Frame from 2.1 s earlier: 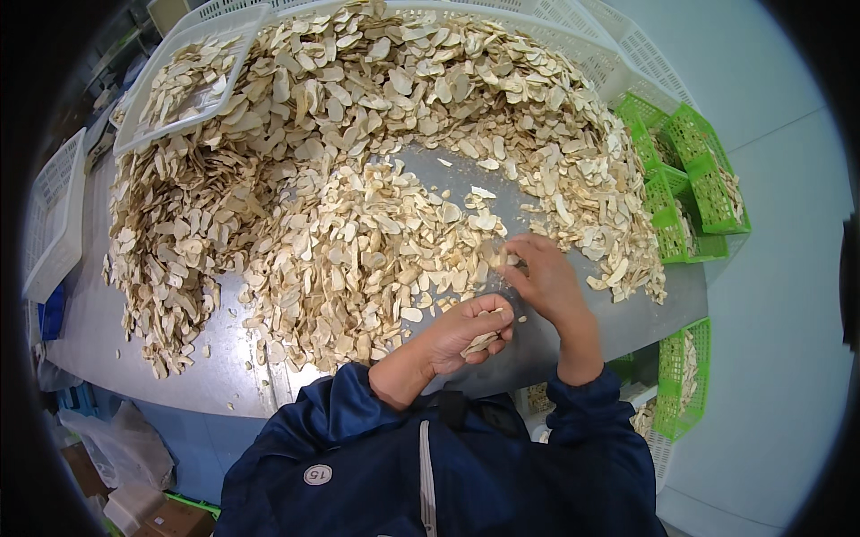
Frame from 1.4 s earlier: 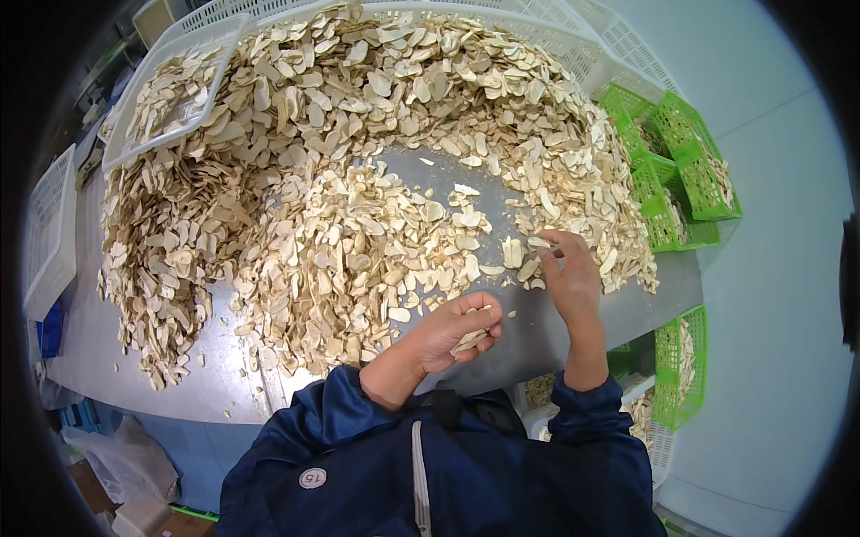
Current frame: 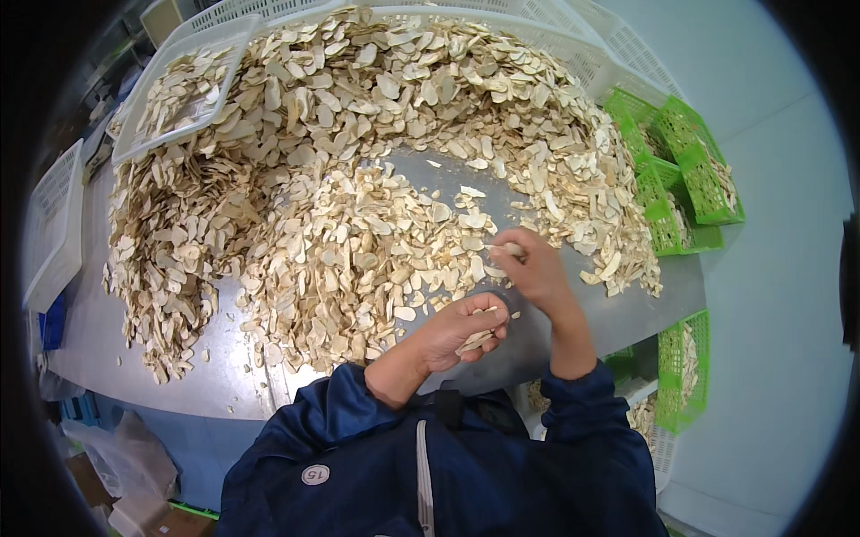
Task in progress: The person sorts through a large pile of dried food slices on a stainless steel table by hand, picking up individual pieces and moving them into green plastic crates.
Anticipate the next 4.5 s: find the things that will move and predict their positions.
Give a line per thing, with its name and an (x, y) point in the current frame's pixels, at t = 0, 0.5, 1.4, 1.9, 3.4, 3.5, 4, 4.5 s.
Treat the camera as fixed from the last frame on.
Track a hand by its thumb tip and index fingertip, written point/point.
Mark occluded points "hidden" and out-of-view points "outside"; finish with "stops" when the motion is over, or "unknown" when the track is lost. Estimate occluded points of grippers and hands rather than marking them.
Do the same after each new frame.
handful of dried slices: (476, 340) (477, 342) (473, 340) (477, 336) (498, 331) (499, 330) (501, 328) (506, 344)
small bunch of pale slices: (513, 250) (534, 242) (492, 256) (506, 240) (499, 265) (497, 268) (512, 265) (537, 282)
left hand: (502, 309)/(500, 318) (504, 312)/(503, 320) (502, 310)/(502, 319) (505, 306)/(504, 314) (517, 334)/(515, 339) (518, 334)/(516, 339) (519, 331)/(517, 338) (522, 355)/(518, 361)
right hand: (503, 249)/(504, 238) (517, 239)/(513, 238) (477, 257)/(480, 244) (495, 241)/(492, 233) (492, 275)/(487, 262) (493, 277)/(487, 262) (508, 269)/(505, 260) (509, 287)/(512, 279)

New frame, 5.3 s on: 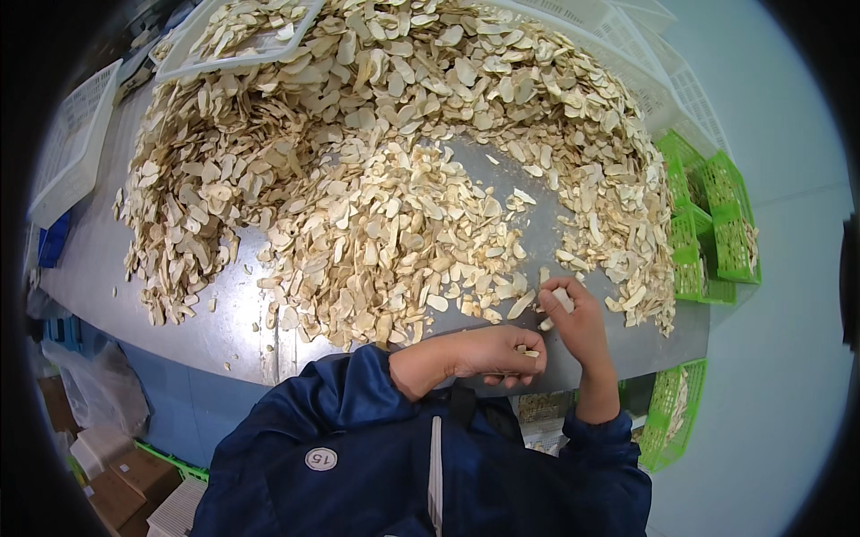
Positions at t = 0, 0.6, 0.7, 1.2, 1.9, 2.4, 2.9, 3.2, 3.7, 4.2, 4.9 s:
handful of dried slices: (528, 354) (524, 351) (531, 353) (501, 356) hidden hidden hidden hidden hidden hidden hidden
small bunch of pale slices: (563, 299) (637, 398) hidden hidden hidden hidden hidden hidden hidden hidden hidden
left hand: (544, 366)/(536, 371) (542, 365)/(538, 369) (546, 367)/(542, 371) (542, 347)/(540, 349) unknown
right hand: (546, 294)/(546, 287) (651, 402)/(653, 393) (643, 443)/(650, 436) (579, 278)/(582, 261) (570, 250)/(576, 243) (570, 249)/(580, 246) (569, 251)/(575, 253) (571, 250)/(576, 253) (568, 249)/(574, 253) (572, 248)/(578, 252) (578, 255)/(583, 251)

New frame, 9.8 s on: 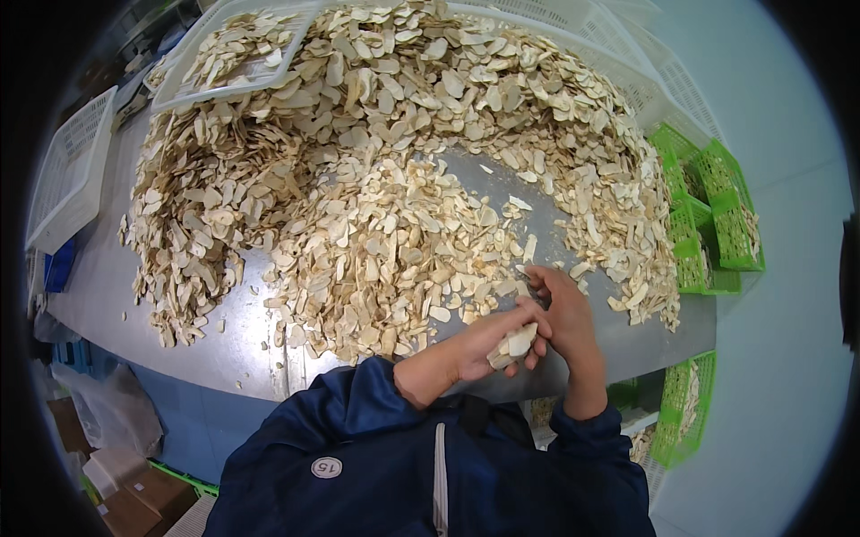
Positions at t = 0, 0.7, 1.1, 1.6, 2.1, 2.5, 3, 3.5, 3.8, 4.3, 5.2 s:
handful of dried slices: (512, 346) (509, 345) (512, 355) (511, 338) (502, 342) (507, 337) (509, 328) (513, 326) (513, 317) (479, 282) (482, 285)
few dried slice pieces: hidden hidden hidden hidden hidden hidden hidden hidden hidden (500, 326) (524, 279)
left hand: (531, 303)/(546, 333) (522, 304)/(540, 323) (537, 330)/(545, 334) (521, 295)/(544, 319) (521, 301)/(535, 323) (518, 292)/(536, 319) (522, 284)/(533, 300) (525, 278)/(544, 292) (516, 275)/(535, 290) (455, 244)/(488, 249) (462, 251)/(492, 247)
right hand: (527, 297)/(536, 270) (581, 292)/(585, 277) (539, 249)/(546, 233) (553, 276)/(553, 254) (530, 265)/(529, 255) (534, 267)/(531, 245) (550, 292)/(549, 293) (553, 272)/(545, 272) (564, 271)/(556, 268) (475, 330)/(490, 320) (500, 270)/(509, 256)

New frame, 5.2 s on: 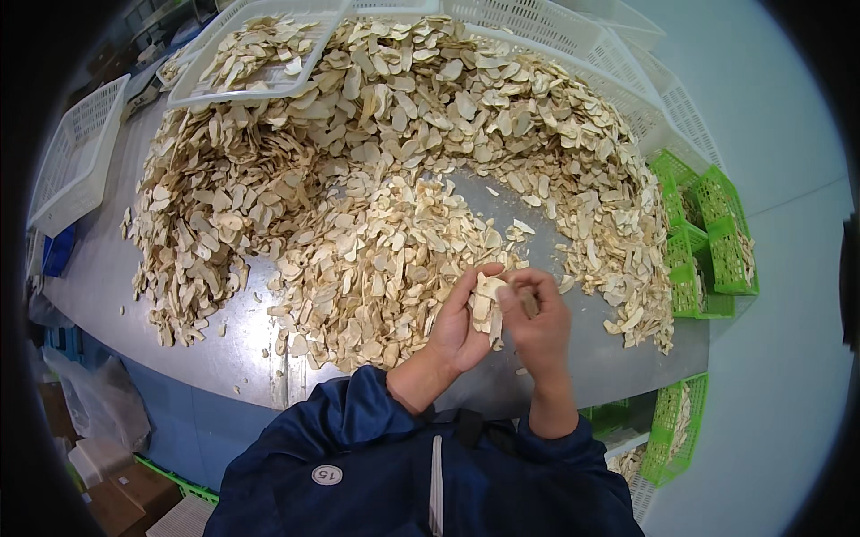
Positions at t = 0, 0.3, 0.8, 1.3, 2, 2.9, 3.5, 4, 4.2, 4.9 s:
handful of dried slices: (486, 305) (491, 304) (486, 306) (487, 297) (484, 296) (485, 298) (493, 296) (491, 300) (473, 293) (464, 312)
few dried slice pieces: (528, 302) (544, 303) (533, 300) (528, 335) (526, 334) (520, 319) hidden hidden hidden hidden
oval dried slice: hidden hidden hidden hidden hidden hidden (536, 286) (571, 314) (582, 324) hidden
left hand: (470, 271)/(499, 269) (468, 267)/(502, 262) (470, 270)/(501, 266) (468, 265)/(503, 253) (457, 261)/(493, 242) (465, 266)/(500, 250) (464, 267)/(500, 250) (462, 266)/(500, 252) (454, 263)/(489, 246) (453, 280)/(487, 264)
right hand: (506, 292)/(515, 279) (522, 291)/(531, 273) (507, 294)/(512, 283) (506, 326)/(515, 310) (506, 321)/(519, 303) (504, 306)/(512, 292) (549, 290)/(539, 291) (565, 313)/(564, 313) (594, 337)/(589, 332) (645, 418)/(640, 420)

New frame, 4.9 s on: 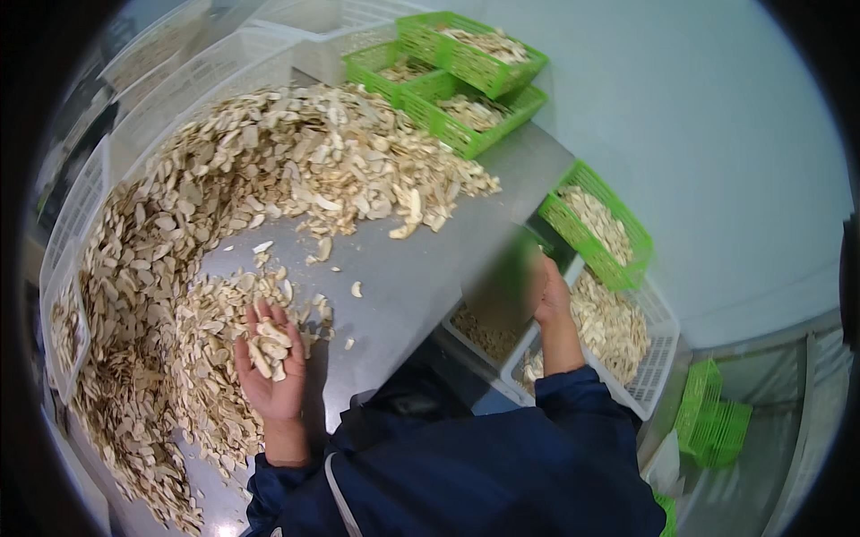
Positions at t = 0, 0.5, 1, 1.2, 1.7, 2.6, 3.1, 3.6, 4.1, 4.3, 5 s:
handful of dried slices: (269, 349) (253, 396) (261, 411) (265, 409) (270, 347) (275, 331) (273, 334) (250, 357) (249, 350) (256, 353) (214, 365)
few dried slice pieces: hidden hidden (440, 297) (335, 325) hidden hidden hidden hidden hidden hidden (222, 335)
left hand: (240, 338)/(248, 305) (227, 382)/(229, 351) (230, 410)/(229, 383) (237, 401)/(236, 379) (241, 343)/(247, 319) (272, 313)/(275, 304) (274, 317)/(273, 306) (246, 343)/(249, 329) (248, 337)/(250, 323) (255, 338)/(254, 325) (186, 372)/(188, 331)
right hand: (543, 255)/(541, 262) (573, 291)/(569, 297) (435, 282)/(427, 277) (322, 328)/(314, 311) (299, 320)/(300, 309) (287, 311)/(287, 311) (300, 305)/(299, 305) (267, 342)/(268, 338) (266, 344)/(272, 341) (273, 344)/(278, 332) (220, 290)/(197, 305)

